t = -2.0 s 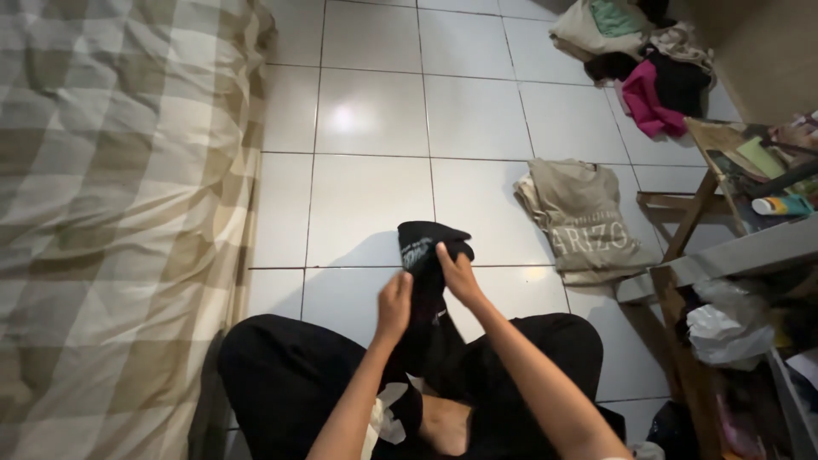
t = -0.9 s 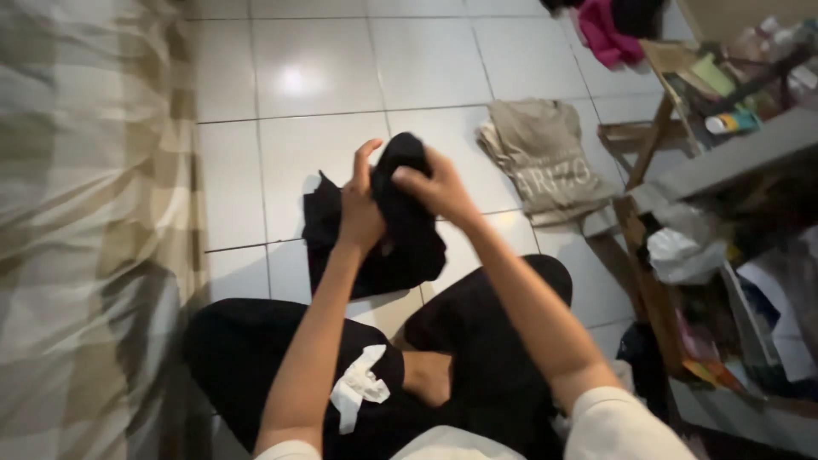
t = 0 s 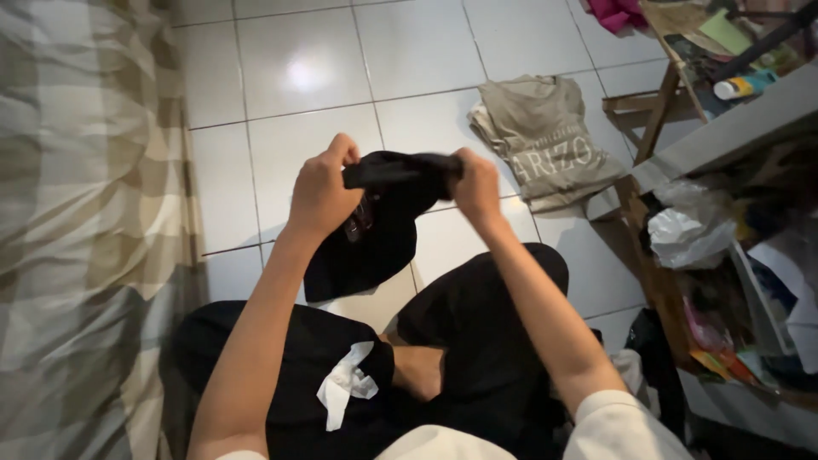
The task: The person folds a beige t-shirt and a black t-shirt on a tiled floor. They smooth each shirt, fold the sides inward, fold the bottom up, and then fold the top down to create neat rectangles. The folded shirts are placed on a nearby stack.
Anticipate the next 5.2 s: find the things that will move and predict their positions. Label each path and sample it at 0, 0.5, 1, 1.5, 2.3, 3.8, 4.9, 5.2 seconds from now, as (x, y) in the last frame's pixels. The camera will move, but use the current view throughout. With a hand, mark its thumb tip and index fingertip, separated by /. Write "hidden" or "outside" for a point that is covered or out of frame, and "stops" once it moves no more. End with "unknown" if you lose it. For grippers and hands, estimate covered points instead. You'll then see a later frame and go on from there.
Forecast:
black t-shirt with pink and white print: (377, 217) (428, 166) (435, 176) (380, 191) (387, 203) (369, 219) (357, 206) (362, 209)
left hand: (357, 178)/(350, 159) (324, 182)/(328, 183) (310, 221)/(290, 221) (350, 282)/(330, 261) (334, 327)/(343, 310) (273, 317)/(269, 310) (250, 290)/(241, 287) (234, 285)/(227, 293)
right hand: (459, 170)/(457, 160) (605, 64)/(547, 81) outside (421, 235)/(423, 201) (494, 260)/(529, 236) (521, 262)/(512, 255) (490, 217)/(501, 218) (495, 224)/(503, 224)

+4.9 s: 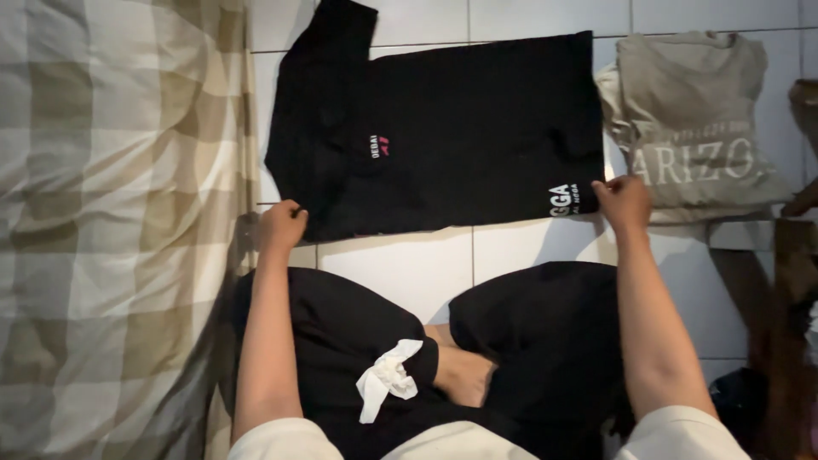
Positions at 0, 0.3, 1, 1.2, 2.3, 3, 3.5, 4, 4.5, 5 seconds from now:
black t-shirt with pink and white print: (435, 134) (439, 139) (437, 144) (441, 147) (451, 158) (440, 155) stops
left hand: (306, 212)/(299, 206) (293, 203)/(286, 208) (280, 202)/(279, 213) (299, 206)/(294, 219) (316, 259)/(299, 261) (334, 235)/(307, 208) (379, 220)/(327, 170) (374, 209)/(350, 193) (437, 210)/(409, 190) (348, 221)/(316, 221)
right hand: (593, 182)/(607, 186) (597, 194)/(607, 195) (619, 185)/(625, 184) (621, 188)/(618, 193) (626, 207)/(627, 216) (579, 192)/(589, 184) (530, 191)/(568, 156) (471, 216)/(489, 178) (476, 197)/(495, 165) (559, 163)/(589, 136)

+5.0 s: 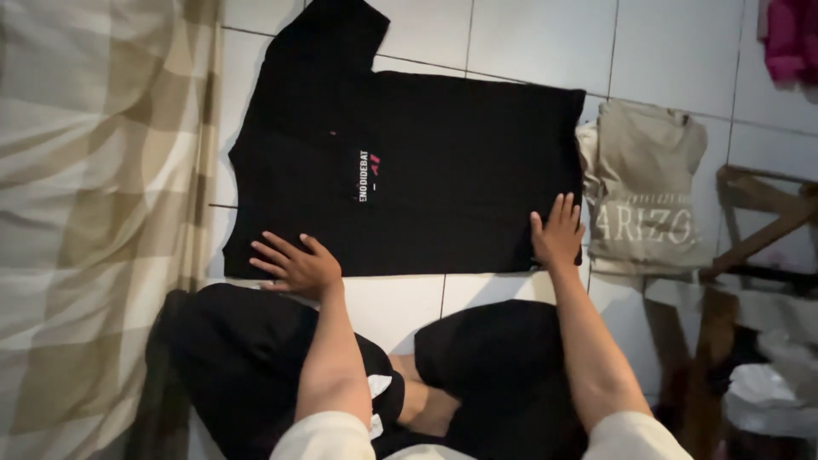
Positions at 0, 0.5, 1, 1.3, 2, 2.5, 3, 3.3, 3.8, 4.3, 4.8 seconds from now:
black t-shirt with pink and white print: (406, 169) (406, 169) (406, 169) (406, 169) (406, 169) (406, 169) (401, 165) (396, 165) (413, 163) (413, 155) (427, 171)
left hand: (303, 240)/(265, 235) (322, 245)/(277, 246) (321, 247)/(277, 246) (325, 248)/(279, 247) (308, 243)/(264, 245) (311, 242)/(268, 245) (316, 242)/(270, 244) (321, 241)/(271, 242) (319, 240)/(270, 239) (308, 235)/(303, 242) (303, 231)/(277, 221)
right hand: (530, 214)/(561, 194) (456, 229)/(476, 197) (560, 218)/(559, 201) (571, 212)/(573, 205) (530, 213)/(557, 202) (370, 139)/(369, 130) (304, 153)/(302, 141) (318, 234)/(292, 220) (356, 227)/(349, 215) (341, 230)/(327, 211) (369, 221)/(370, 202)

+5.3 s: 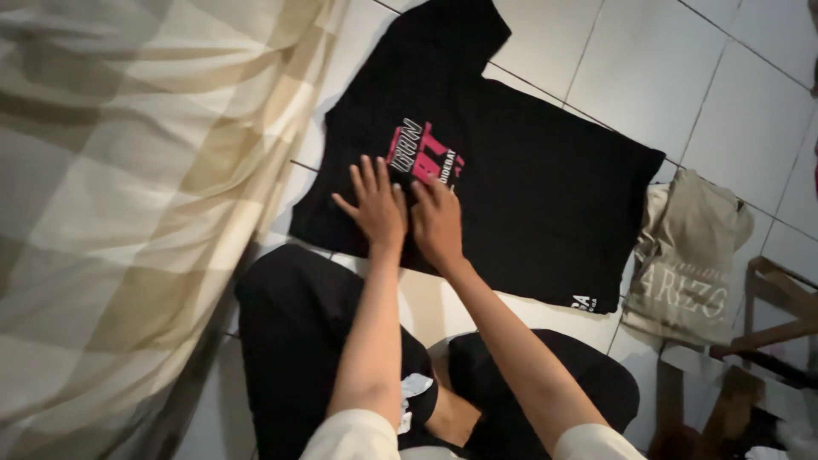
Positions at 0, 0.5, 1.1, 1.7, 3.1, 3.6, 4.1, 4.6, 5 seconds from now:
black t-shirt with pink and white print: (476, 172) (476, 172) (476, 172) (476, 172) (473, 175) (478, 180) (494, 176) (483, 184) (495, 216)
left hand: (397, 187)/(379, 158) (411, 182)/(387, 150) (457, 216)/(445, 170) (439, 263)/(437, 243) (340, 213)/(310, 211) (344, 212)/(303, 211) (359, 205)/(337, 192) (339, 215)/(328, 200) (398, 175)/(391, 164)
right hand: (417, 207)/(417, 182) (581, 248)/(613, 234) (590, 242)/(627, 230) (580, 297)/(618, 298) (600, 300)/(597, 303) (588, 305)/(597, 299) (569, 295)/(578, 294) (562, 296)/(564, 305) (598, 297)/(603, 301)

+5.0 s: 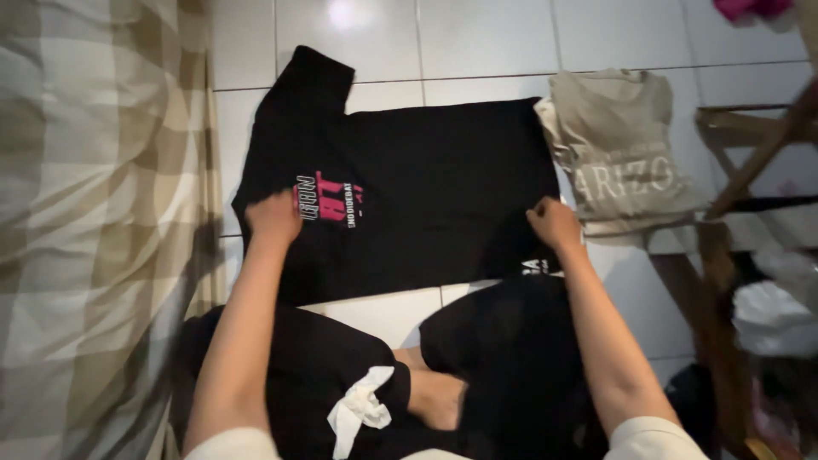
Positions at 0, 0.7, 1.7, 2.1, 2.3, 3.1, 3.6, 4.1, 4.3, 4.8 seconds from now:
black t-shirt with pink and white print: (400, 198) (407, 205) (422, 221) (419, 223) (420, 224) (401, 223) (401, 223) (401, 223) (401, 223) (382, 242)
left hand: (297, 212)/(289, 206) (344, 128)/(344, 114) (299, 204)/(282, 207) (257, 192)/(251, 207) (270, 219)/(253, 223) (285, 189)/(266, 169) (249, 195)/(244, 193) (308, 247)/(296, 211) (293, 270)/(279, 238) (333, 288)/(319, 268)
right hand: (530, 214)/(540, 214) (500, 132)/(499, 105) (550, 186)/(553, 164) (541, 187)/(523, 158) (549, 184)/(531, 151) (501, 170)/(518, 146) (496, 170)/(522, 148) (462, 191)/(478, 162) (426, 219)/(425, 195) (356, 272)/(344, 262)

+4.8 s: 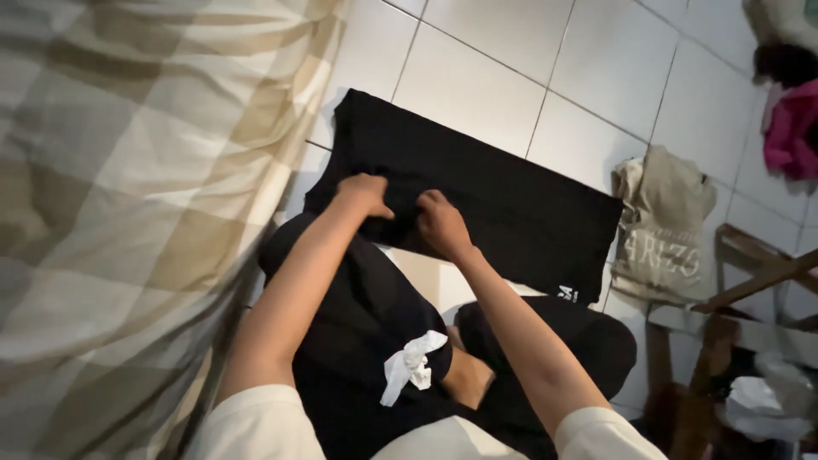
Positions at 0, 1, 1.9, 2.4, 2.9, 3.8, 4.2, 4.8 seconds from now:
black t-shirt with pink and white print: (460, 201) (443, 211) (438, 204) (440, 197) (440, 197) (448, 189) (442, 190) (437, 173)
left hand: (389, 218)/(379, 193) (384, 194)/(385, 185) (357, 148)/(347, 123) (398, 173)/(397, 144) (375, 161)/(347, 123) (359, 183)/(349, 181) (388, 177)/(385, 175) (392, 167)/(381, 155)
right hand: (424, 215)/(419, 200) (450, 176)/(451, 165) (437, 174)/(436, 179) (394, 187)/(399, 156) (437, 210)/(458, 179) (380, 147)/(395, 143) (356, 154)/(383, 128) (375, 109)/(380, 88)

